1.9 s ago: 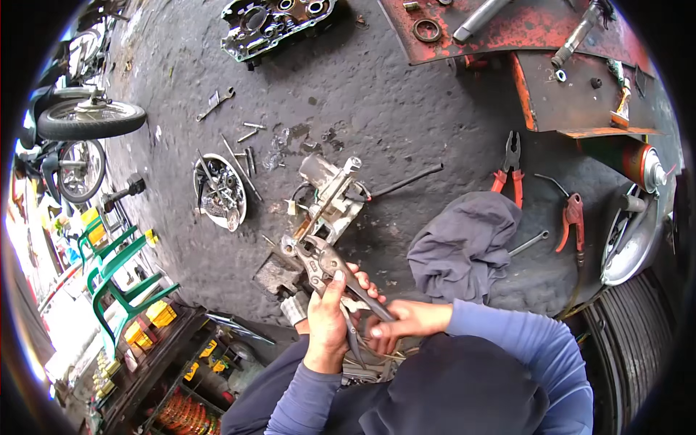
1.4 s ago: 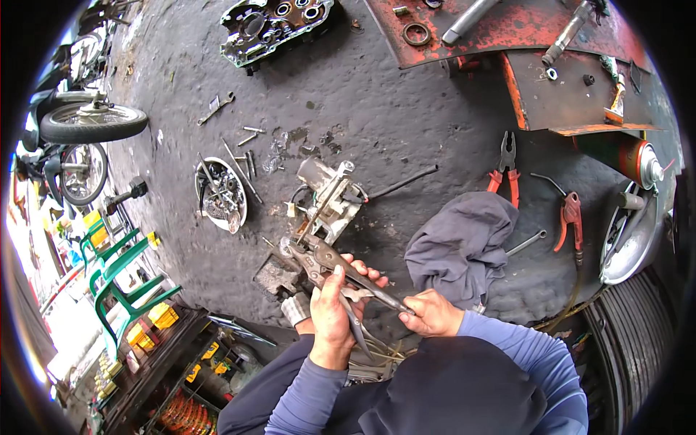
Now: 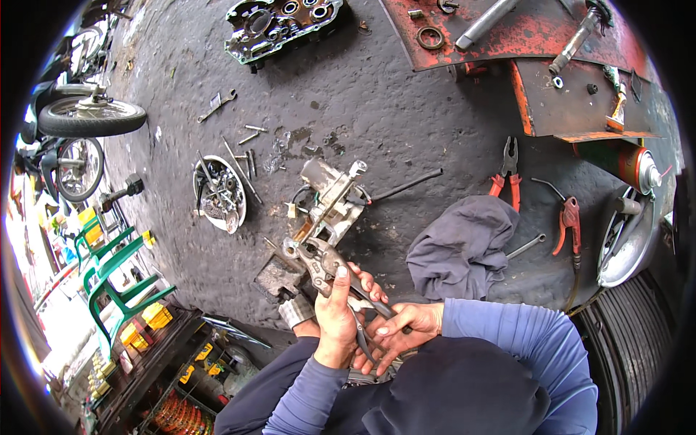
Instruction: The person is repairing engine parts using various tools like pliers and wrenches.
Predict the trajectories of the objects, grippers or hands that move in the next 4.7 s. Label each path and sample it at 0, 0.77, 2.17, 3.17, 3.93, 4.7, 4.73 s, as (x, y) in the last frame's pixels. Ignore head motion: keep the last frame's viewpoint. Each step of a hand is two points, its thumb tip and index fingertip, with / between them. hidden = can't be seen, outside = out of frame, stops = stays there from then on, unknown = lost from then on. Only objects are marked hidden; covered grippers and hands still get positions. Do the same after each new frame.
steel locking pliers: (334, 272) (332, 275) (344, 279) (379, 235) (384, 212) (303, 203) (305, 202)
crankcase half with starter motor: (325, 220) (325, 220) (325, 220) (324, 216) (315, 211) (275, 222) (274, 221)
left hand: (340, 268)/(357, 270) (342, 278)/(353, 269) (309, 289)/(262, 253) (299, 253)/(268, 226) (291, 244)/(262, 216) (247, 240)/(232, 212) (247, 240)/(233, 211)
right hand: (376, 332)/(359, 351) (387, 341)/(348, 362) (368, 343)/(360, 316) (385, 310)/(400, 283) (398, 262)/(388, 228) (336, 235)/(336, 211) (339, 231)/(338, 208)

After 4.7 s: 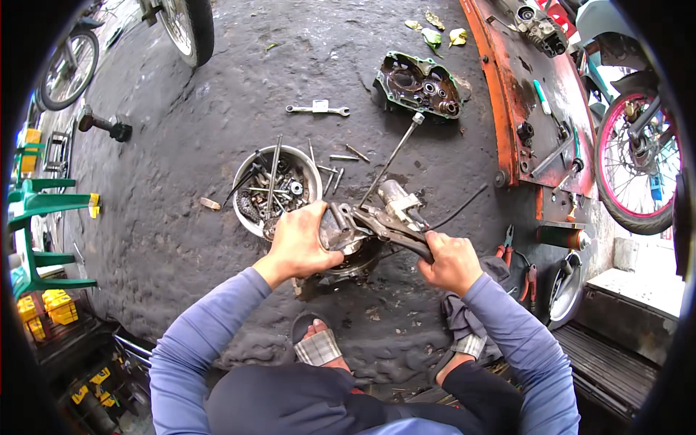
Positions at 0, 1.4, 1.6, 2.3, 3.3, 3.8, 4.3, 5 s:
steel locking pliers: (393, 232) (408, 251) (408, 261) (415, 271) (438, 259) (448, 298) (433, 261) (484, 302)
crankcase half with starter motor: (350, 241) (393, 244) (401, 249) (408, 250) (400, 247) stops
left hand: (336, 248)/(324, 213) (384, 269)/(367, 232) (388, 279)/(379, 237) (388, 277)/(384, 234) (453, 324)/(467, 302) (452, 313)/(463, 291) (468, 330)/(462, 308) (426, 236)/(422, 203)
right hand: (422, 261)/(430, 241) (431, 268)/(437, 259) (425, 280)/(432, 270) (427, 296)/(433, 284) (442, 276)/(433, 293) (454, 276)/(438, 297) (451, 305)/(442, 297) (487, 319)/(487, 330)

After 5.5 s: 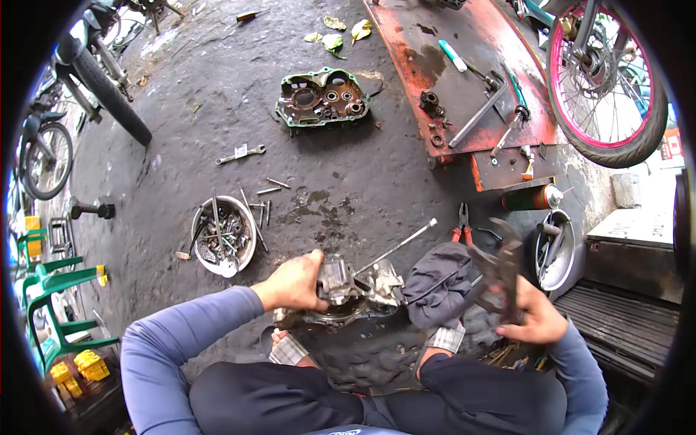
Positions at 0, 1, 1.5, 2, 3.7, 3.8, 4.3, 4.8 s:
steel locking pliers: (502, 272) (572, 165) (401, 106) (382, 324) (417, 371) (419, 374) (423, 388) (411, 413)
crankcase half with starter motor: (341, 291) (331, 291) (315, 315) (331, 328) (323, 320) (322, 319) (343, 293) (343, 293)
left hand: (324, 304)/(315, 264) (328, 335)/(323, 298) (360, 367)/(367, 341) (371, 376)/(381, 362) (400, 318)/(411, 311) (400, 317)/(411, 311) (410, 364)/(415, 361) (402, 395)/(401, 390)
right hand: (504, 332)/(500, 319) (599, 309)/(515, 202) (478, 382)/(396, 257) (403, 404)/(378, 354) (419, 409)/(413, 397) (420, 416)/(414, 406) (422, 419)/(427, 411) (395, 427)/(399, 405)

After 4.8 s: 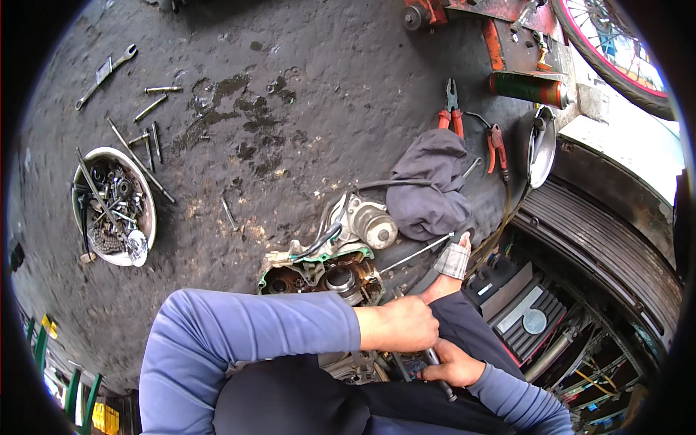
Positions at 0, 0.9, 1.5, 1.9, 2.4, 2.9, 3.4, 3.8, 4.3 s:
steel locking pliers: (431, 357) (413, 305) (410, 301) (405, 301) (407, 305) (413, 306) (412, 307) (410, 312) (403, 306)
crankcase half with starter motor: (332, 266) (315, 292) (312, 294) (318, 288) (316, 290) (318, 295) (323, 293) (323, 291) (323, 286)
left hand: (416, 340)/(412, 334) (391, 242)/(394, 226) (392, 241)/(399, 228) (387, 239)/(395, 225) (386, 240)/(394, 225) (393, 239)/(402, 223) (393, 243)/(402, 226) (391, 244)/(398, 229) (389, 247)/(398, 229)
right hand: (418, 377)/(409, 345) (413, 333)/(411, 327) (415, 335)/(414, 329) (410, 333)/(411, 326) (403, 338)/(408, 333) (415, 346)/(412, 329) (416, 338)/(421, 338) (407, 340)/(419, 342) (399, 325)/(406, 323)

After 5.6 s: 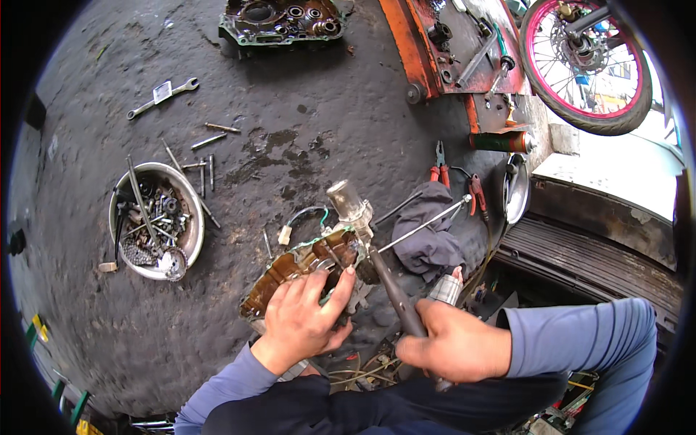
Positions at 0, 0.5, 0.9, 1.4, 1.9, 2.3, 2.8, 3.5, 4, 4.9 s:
steel locking pliers: (400, 304) (399, 307) (392, 295) (396, 266) (406, 267) (464, 297) (460, 280) (433, 310) (419, 328) (427, 280)
crankcase half with starter motor: (318, 266) (319, 263) (318, 263) (323, 255) (328, 260) (336, 271) (314, 271) (348, 292) (359, 239) (343, 291)
left hand: (344, 320)/(354, 271) (340, 325)/(353, 274) (339, 325)/(352, 275) (337, 317)/(342, 266) (339, 313)/(346, 267) (346, 322)/(321, 252) (359, 194)/(338, 181) (386, 234)/(377, 217) (430, 312)/(417, 291) (408, 238)/(400, 221)
right hand: (399, 356)/(410, 350) (409, 362)/(419, 334) (411, 331)/(407, 300) (415, 283)/(408, 252) (422, 297)/(408, 269) (493, 355)/(440, 309) (492, 336)/(446, 273) (450, 345)/(424, 327) (439, 363)/(412, 354) (448, 306)/(447, 300)

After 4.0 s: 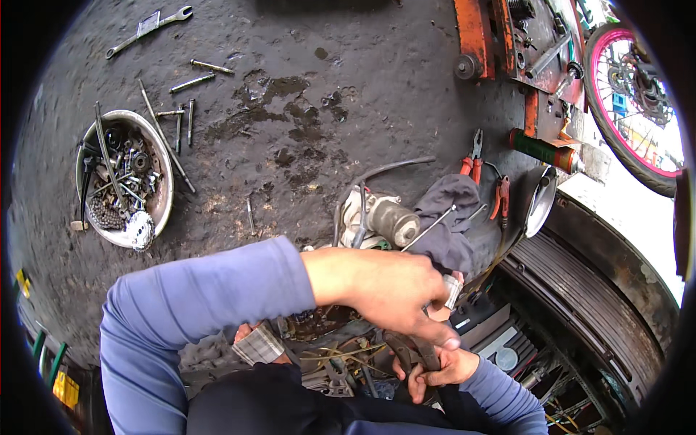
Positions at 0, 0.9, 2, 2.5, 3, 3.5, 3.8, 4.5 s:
steel locking pliers: (411, 348) (429, 285) (440, 292) (440, 289) (435, 288) (438, 285) (433, 287) (423, 284)
crankcase half with starter motor: (364, 234) (332, 291) (337, 296) (338, 296) (336, 296) (342, 301) (340, 300) (334, 290)
left hand: (431, 345)/(420, 312) (423, 241)/(417, 217) (426, 246)/(427, 219) (425, 246)/(428, 217) (423, 245)/(424, 217) (431, 242)/(431, 217) (428, 244)/(429, 219) (422, 244)/(421, 218)
right hand: (422, 384)/(395, 367) (445, 321)/(445, 312) (451, 332)/(445, 334) (454, 324)/(463, 328) (450, 318)/(456, 325) (441, 311)/(459, 321) (437, 314)/(458, 315) (423, 305)/(432, 302)

